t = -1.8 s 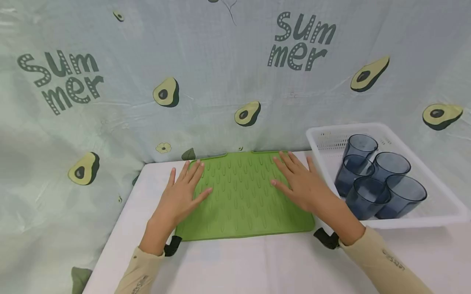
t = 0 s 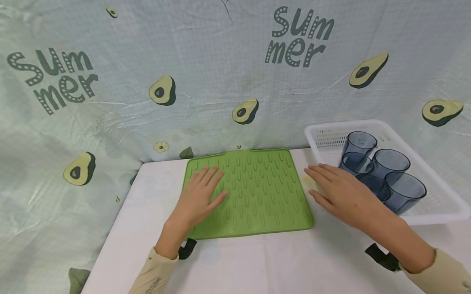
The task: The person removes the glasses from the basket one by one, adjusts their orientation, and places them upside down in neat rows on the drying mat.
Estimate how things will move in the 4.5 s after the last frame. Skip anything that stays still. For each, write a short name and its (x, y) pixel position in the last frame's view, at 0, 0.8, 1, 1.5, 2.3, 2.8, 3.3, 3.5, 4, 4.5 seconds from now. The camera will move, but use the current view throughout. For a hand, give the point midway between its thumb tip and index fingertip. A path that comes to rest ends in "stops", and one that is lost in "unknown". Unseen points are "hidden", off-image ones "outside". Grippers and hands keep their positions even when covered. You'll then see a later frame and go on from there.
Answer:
right hand: (304, 181) (315, 174) (318, 172) (325, 165) (334, 156) (337, 151) (341, 143) (346, 138) stops

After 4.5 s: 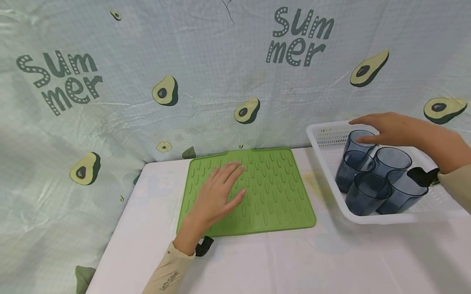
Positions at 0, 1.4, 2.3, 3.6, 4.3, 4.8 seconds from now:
blue translucent glass: (358, 144) (358, 144) (363, 139) (376, 131) (369, 126) (377, 129)
left hand: (242, 178) (250, 177) (260, 178) (270, 177) (272, 179) (276, 180)
right hand: (350, 134) (356, 139) (356, 137) (364, 125) (354, 128) (356, 136)

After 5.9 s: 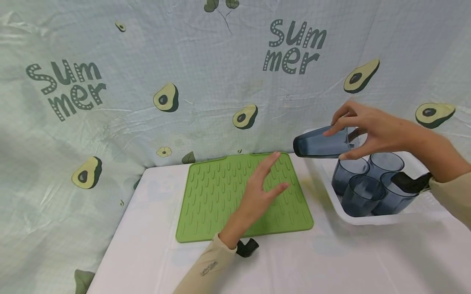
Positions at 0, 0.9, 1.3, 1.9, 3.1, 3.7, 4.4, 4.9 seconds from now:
blue translucent glass: (323, 143) (313, 146) (310, 147) (301, 149) (285, 157) (282, 157) (275, 158) (273, 159)
left hand: (282, 167) (284, 155) (282, 151) (268, 146) (263, 152) stops
right hand: (332, 149) (324, 150) (323, 150) (304, 151) (288, 157) (289, 159) (282, 160) (282, 160)

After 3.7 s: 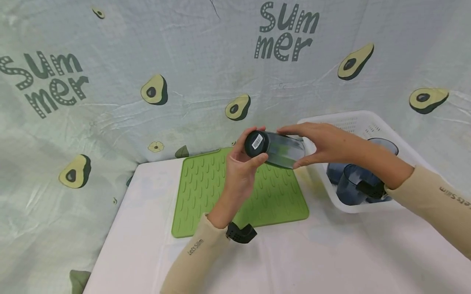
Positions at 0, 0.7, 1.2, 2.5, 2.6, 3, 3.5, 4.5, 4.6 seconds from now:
blue translucent glass: (275, 149) (269, 150) (267, 151) (232, 158) (228, 159) (216, 161) (200, 163) (189, 164) (188, 164)
left hand: (258, 141) (258, 142) (259, 141) (226, 146) (224, 147) (212, 149) (197, 151) (187, 154) (186, 154)
right hand: (283, 151) (276, 152) (276, 152) (321, 149) (323, 149) (326, 149) (331, 148) (343, 150) (346, 150)

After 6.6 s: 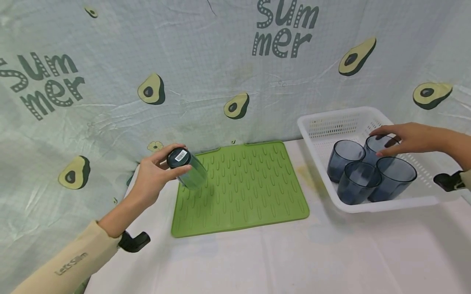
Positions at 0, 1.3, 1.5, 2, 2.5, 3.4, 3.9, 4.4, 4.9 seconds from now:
blue translucent glass: (188, 168) (187, 167) (187, 168) (190, 169) (189, 168) (189, 157) (189, 154) stops
blue translucent glass: (379, 150) (376, 145) (376, 146) (374, 146) (377, 145) (376, 144) (374, 144) (372, 143) (370, 143)
left hand: (184, 156) (183, 155) (184, 155) (186, 157) (186, 155) (186, 143) (187, 140) stops

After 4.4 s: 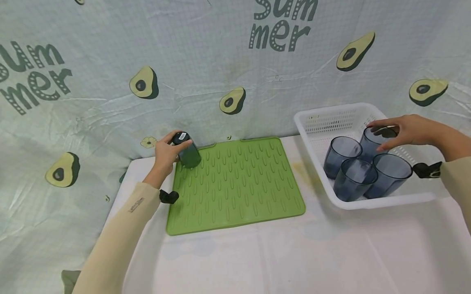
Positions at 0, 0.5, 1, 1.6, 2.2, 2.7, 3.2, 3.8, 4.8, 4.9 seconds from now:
blue translucent glass: (375, 141) (375, 141) (377, 141) (376, 135) (379, 130) (378, 131) (374, 125) (375, 115) (363, 111) (363, 111)
right hand: (370, 138) (370, 138) (371, 138) (369, 130) (372, 125) (371, 126) (367, 121) (369, 112) (359, 109) (359, 109)

